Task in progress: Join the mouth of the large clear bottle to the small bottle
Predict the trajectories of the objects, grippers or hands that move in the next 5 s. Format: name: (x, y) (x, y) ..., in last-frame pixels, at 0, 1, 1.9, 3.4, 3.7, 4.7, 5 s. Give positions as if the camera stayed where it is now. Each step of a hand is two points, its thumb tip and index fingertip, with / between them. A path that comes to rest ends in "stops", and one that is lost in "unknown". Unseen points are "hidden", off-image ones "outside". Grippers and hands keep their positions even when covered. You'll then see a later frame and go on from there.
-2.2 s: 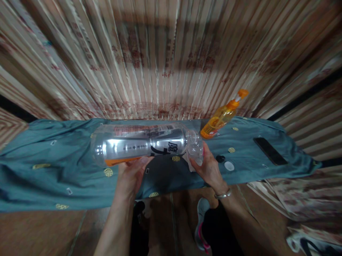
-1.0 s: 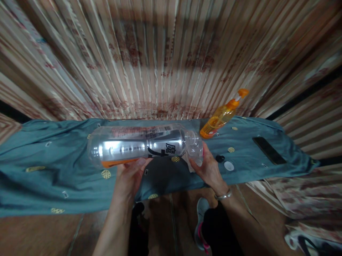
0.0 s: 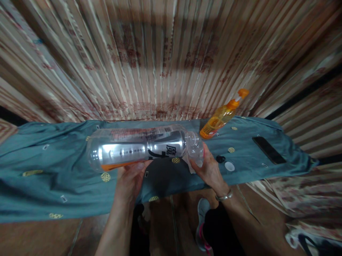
left hand: (147, 158)/(140, 148) (148, 158)/(139, 145) (146, 157)/(138, 140) (145, 158)/(135, 141) (143, 158)/(134, 141) (144, 158)/(135, 141) (144, 158)/(133, 138)

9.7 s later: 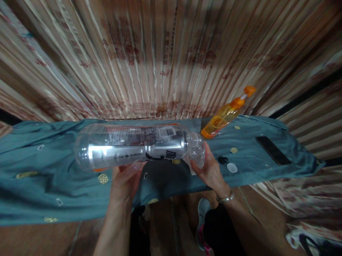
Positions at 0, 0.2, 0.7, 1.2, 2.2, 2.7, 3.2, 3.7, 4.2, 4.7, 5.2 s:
left hand: (144, 158)/(134, 142) (144, 158)/(134, 142) (145, 157)/(135, 141) (146, 157)/(134, 137) (145, 156)/(134, 138) (145, 157)/(134, 137) (144, 157)/(133, 138) (145, 157)/(134, 140) (144, 158)/(133, 138) (145, 157)/(136, 139) (146, 157)/(135, 134)

